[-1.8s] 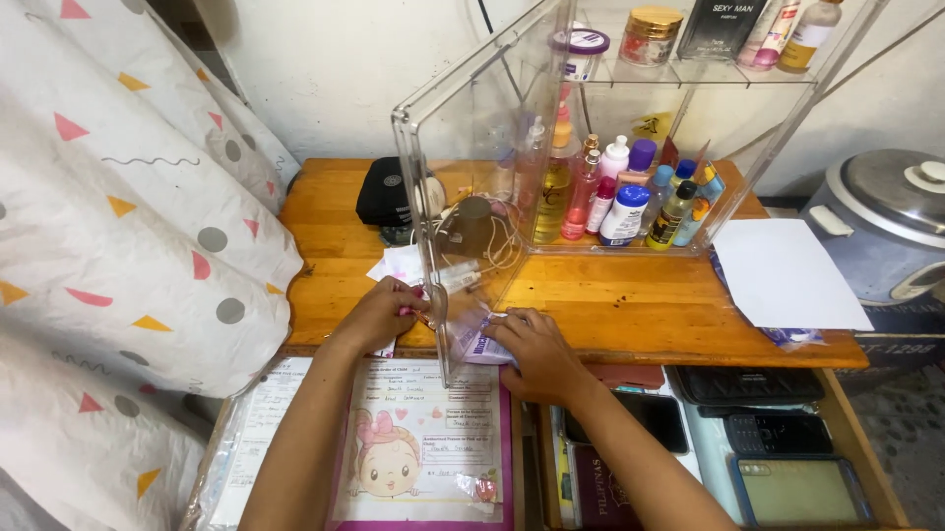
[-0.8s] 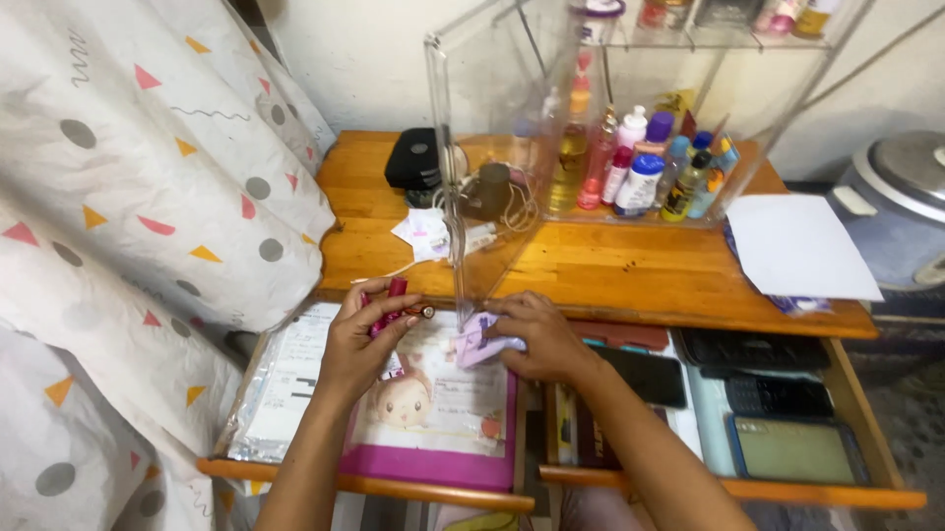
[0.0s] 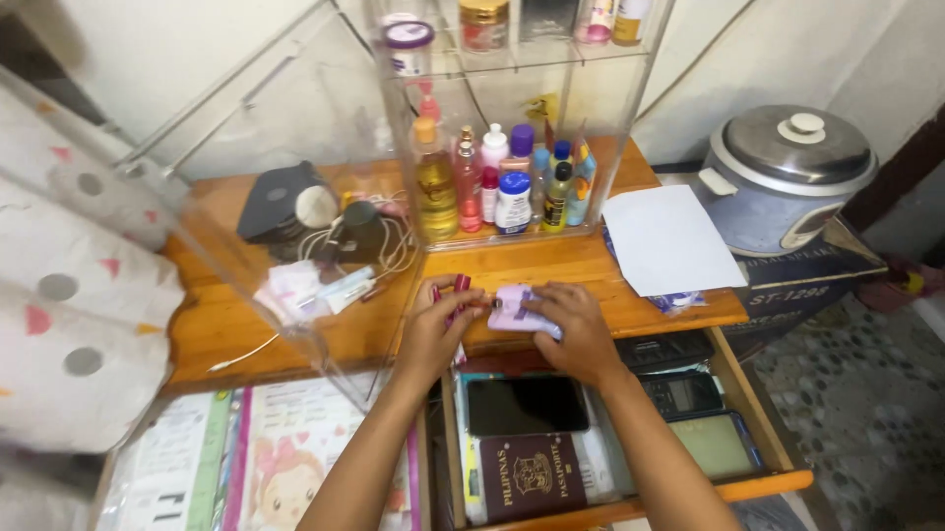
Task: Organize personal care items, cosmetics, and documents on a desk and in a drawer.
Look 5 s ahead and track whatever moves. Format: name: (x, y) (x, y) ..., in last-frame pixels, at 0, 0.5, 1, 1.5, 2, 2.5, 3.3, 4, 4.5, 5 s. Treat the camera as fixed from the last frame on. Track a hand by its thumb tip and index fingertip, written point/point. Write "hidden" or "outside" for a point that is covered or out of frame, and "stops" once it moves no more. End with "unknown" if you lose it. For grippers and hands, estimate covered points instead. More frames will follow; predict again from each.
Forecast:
clear acrylic cabinet door: (288, 221) (286, 202) stops
lilac spout pouch: (520, 310) (541, 270) (540, 271) (551, 265) (570, 210) (579, 127) (582, 143) (584, 156) stops
pink and white cosmetic tube: (459, 288) (489, 248) (488, 260) (481, 271) (481, 271) (481, 271) (481, 271) (481, 271) (481, 271) (471, 263)
pink and white cosmetic tube: (458, 345) (489, 291) stops
small copper-colored cylinder: (481, 301) (507, 261) stops
left hand: (478, 312)/(479, 293) (503, 272)/(502, 258) (482, 248)/(492, 247) (479, 249)/(492, 252) (563, 260)/(551, 213) (573, 185)/(572, 143) (579, 179)/(588, 145) (565, 187)/(577, 150) (486, 243)/(495, 222) (483, 286)/(475, 252)
right hand: (539, 334)/(524, 305) (530, 299)/(549, 267) (530, 296)/(550, 266) (552, 275)/(564, 271) (585, 237)/(621, 213) (585, 167)/(589, 136) (591, 138)/(593, 128) (593, 198)/(586, 188) (523, 260)/(517, 250) (509, 265)/(507, 257)

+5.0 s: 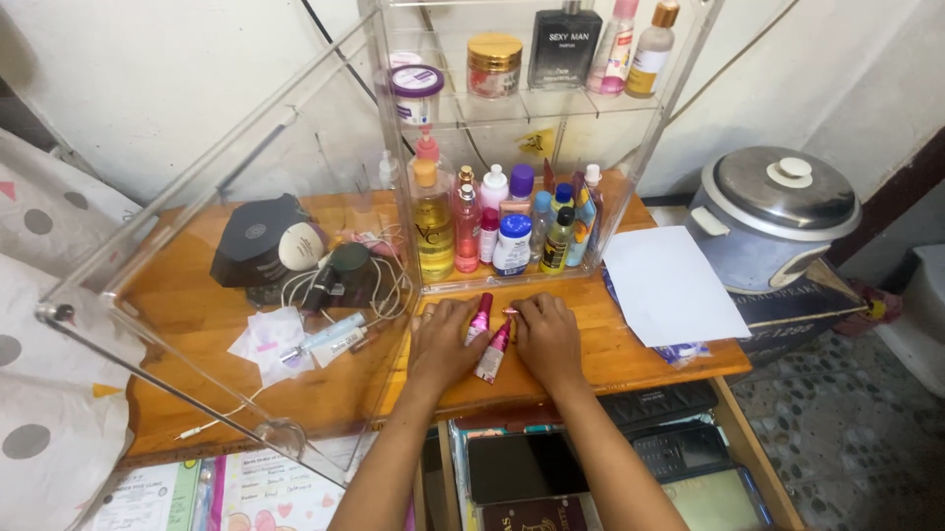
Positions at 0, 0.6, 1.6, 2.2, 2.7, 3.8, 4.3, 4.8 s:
pink and white cosmetic tube: (478, 319) (480, 313) (502, 209) (490, 187) (472, 143) (481, 94) (463, 118) (458, 104)
small copper-colored cylinder: (511, 311) hidden (526, 296) stops
gold-lidded jar: (493, 65) (493, 65) (493, 65) (493, 65) (486, 65) (514, 75) stops
left hand: (486, 335)/(477, 298) (484, 318)/(472, 288) (511, 246)/(509, 215) (505, 222)/(500, 195) (488, 181)/(480, 154) (497, 137)/(472, 104) (464, 149)/(444, 111) (463, 177)/(440, 134)
right hand: (515, 314)/(513, 305) (512, 321)/(506, 300) (549, 98)/(542, 64) (547, 77)/(542, 53) (472, 83)/(480, 38) (508, 149)/(484, 108) (467, 139)/(468, 110) (488, 132)/(488, 94)

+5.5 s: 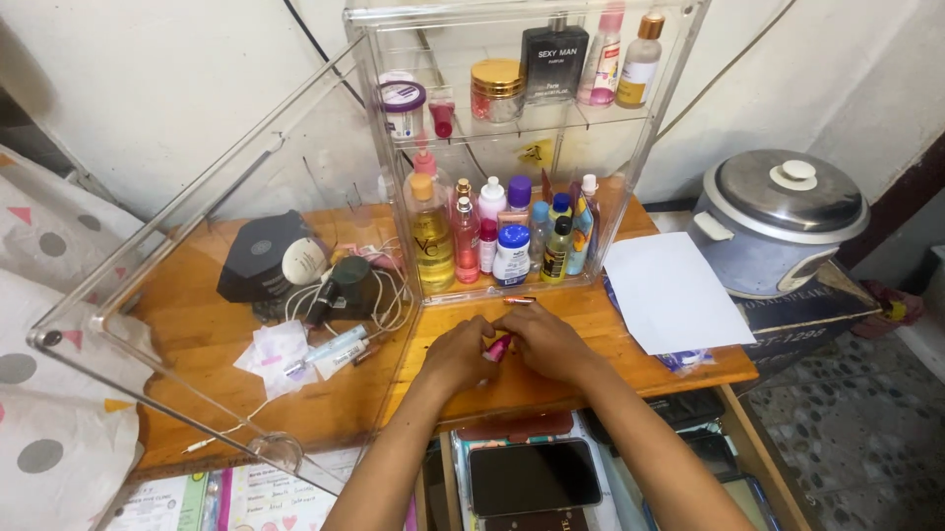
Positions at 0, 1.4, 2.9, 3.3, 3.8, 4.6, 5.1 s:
clear acrylic cabinet door: (251, 280) (251, 280) (375, 256) (505, 242) (572, 224) stops
pink and white cosmetic tube: (496, 348) (455, 104) stops
left hand: (495, 371)/(487, 336) (455, 189)/(446, 139) (413, 503)/(376, 500) (478, 518)/(477, 505) (423, 487)/(378, 475) (330, 308)/(316, 283) (312, 318)/(308, 286)
right hand: (515, 340)/(498, 328) (470, 138)/(463, 116) (402, 442)/(390, 403) (529, 431)/(510, 377) (407, 457)/(388, 437) (335, 376)/(330, 344) (336, 364)/(345, 345)

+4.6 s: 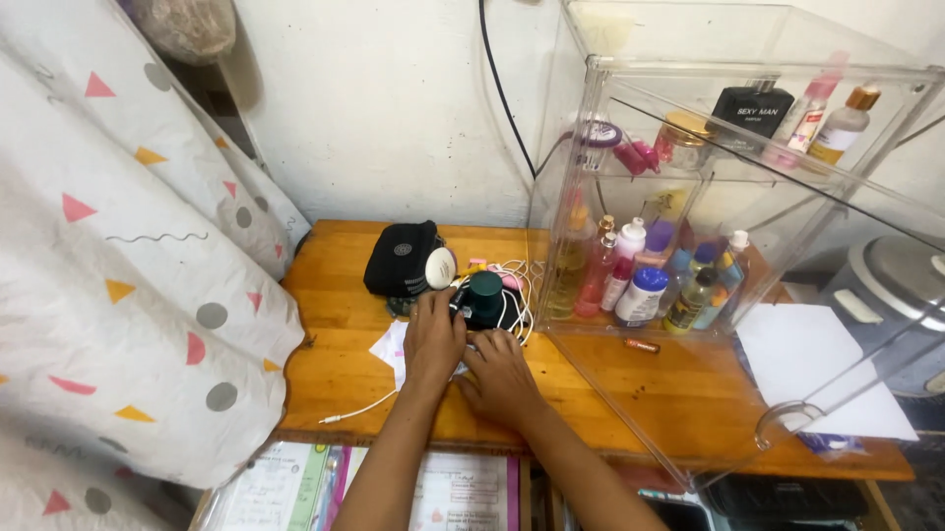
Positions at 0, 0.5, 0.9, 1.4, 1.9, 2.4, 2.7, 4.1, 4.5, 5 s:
black lipstick tube: (459, 298) (446, 304) (432, 312) (449, 262) (439, 276) (382, 294) (392, 351) (449, 337) (414, 339) (528, 329)
white oval bottle with purple cap: (440, 267) (440, 267) (440, 267) (442, 250) (449, 267) (420, 297) (452, 351) (507, 327) (471, 328) (612, 337)
slim light blue spray vial: hidden hidden (444, 356) (487, 270) (484, 266) (497, 295) (547, 342) (535, 339) (583, 342) (705, 348)
small white tube: (461, 363) (458, 360) (464, 358) (494, 291) (494, 280) (501, 308) (549, 365) (531, 359) (495, 361) (695, 379)
yellow disposable razor: (470, 271) (470, 271) (470, 271) (466, 259) (463, 248) (462, 282) (496, 327) hidden (482, 371) (640, 280)
dark green round jar: (484, 292) (484, 292) (484, 292) (484, 292) (480, 292) (477, 388) stops
left hand: (460, 315)/(453, 289) (441, 321)/(443, 291) (460, 321)/(431, 305) (445, 273)/(438, 241) (436, 293)/(432, 266) (398, 295)/(382, 288) (417, 345)/(413, 341) (474, 327)/(476, 326) (439, 329)/(436, 325) (568, 328)/(561, 314)
right hand: (457, 380)/(459, 349) (456, 369)/(466, 353) (454, 372)/(467, 347) (486, 292)/(499, 269) (483, 284)/(493, 274) (492, 313)/(500, 286) (524, 358)/(524, 335) (509, 365)/(519, 353) (478, 376)/(485, 351) (651, 349)/(667, 331)

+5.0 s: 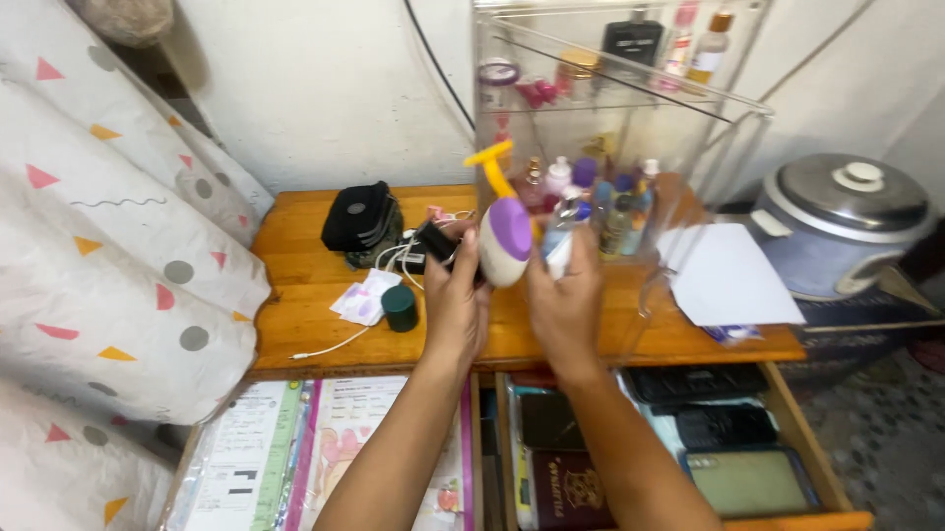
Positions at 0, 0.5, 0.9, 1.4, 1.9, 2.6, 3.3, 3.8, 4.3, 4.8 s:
clear acrylic cabinet door: (613, 184) (613, 184) (594, 210) (541, 216) (376, 198) stops
black lipstick tube: (436, 242) (561, 276) (584, 319) (580, 323) (464, 273) (501, 278) (497, 270) (514, 276) (511, 275) (505, 275)
white oval bottle with purple cap: (505, 240) (668, 313) (704, 393) (687, 403) (533, 284) (527, 288) (547, 286) stops
slim light blue spray vial: (560, 229) (825, 318) (815, 318) (662, 314) (578, 301) (569, 279) (561, 263) (566, 266) (584, 249) (608, 241)
small white tube: (558, 257) (788, 340) (776, 330) hidden hidden (581, 290) (578, 279) stops
yellow disposable razor: (495, 173) (841, 261) (839, 268) (673, 283) (596, 264) (550, 252) (565, 222) stops
left hand: (467, 236)/(465, 228) (604, 280)/(607, 263) (639, 329)/(639, 281) (628, 341)/(631, 288) (495, 269)/(485, 247) (507, 288)/(498, 275) (508, 277)/(493, 260) (519, 289)/(512, 257) (516, 288)/(511, 257) (529, 294)/(516, 260)
right hand: (528, 241)/(539, 224) (729, 276)/(744, 261) (742, 275)/(751, 265) (625, 316)/(611, 285) (556, 306)/(556, 304) (563, 300)/(572, 280) (569, 297)/(563, 269) (575, 293)/(573, 278) (591, 280)/(597, 268) (607, 267)/(646, 238)

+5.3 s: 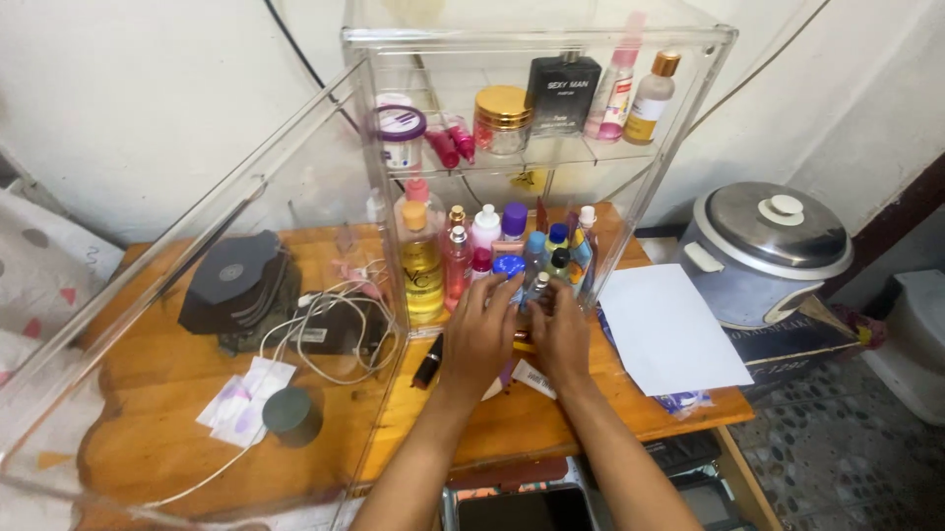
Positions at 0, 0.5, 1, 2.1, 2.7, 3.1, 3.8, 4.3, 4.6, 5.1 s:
small white tube: (534, 379) (534, 379) (537, 379) hidden (446, 119) (446, 119) (446, 119) (446, 119) (446, 119) hidden
yellow disposable razor: (521, 345) (521, 345) (521, 345) (521, 345) (521, 345) (501, 344) (519, 277) (511, 166) (446, 82) (425, 88)
left hand: (513, 308)/(519, 274) (514, 289)/(537, 261) (494, 317)/(511, 292) (484, 222)/(459, 177) (478, 270)/(466, 218) (470, 342)/(474, 303) (530, 299)/(524, 290) (471, 187)/(484, 169) (457, 216)/(453, 186) (450, 213)/(426, 159)
right hand: (530, 302)/(547, 281) (527, 302)/(542, 292) (542, 391)/(550, 373) (450, 117)/(459, 106) (504, 179)/(507, 169) (520, 346)/(522, 336) (550, 330)/(572, 288) (537, 245)/(532, 218) (472, 109)/(467, 90) (448, 96)/(438, 89)

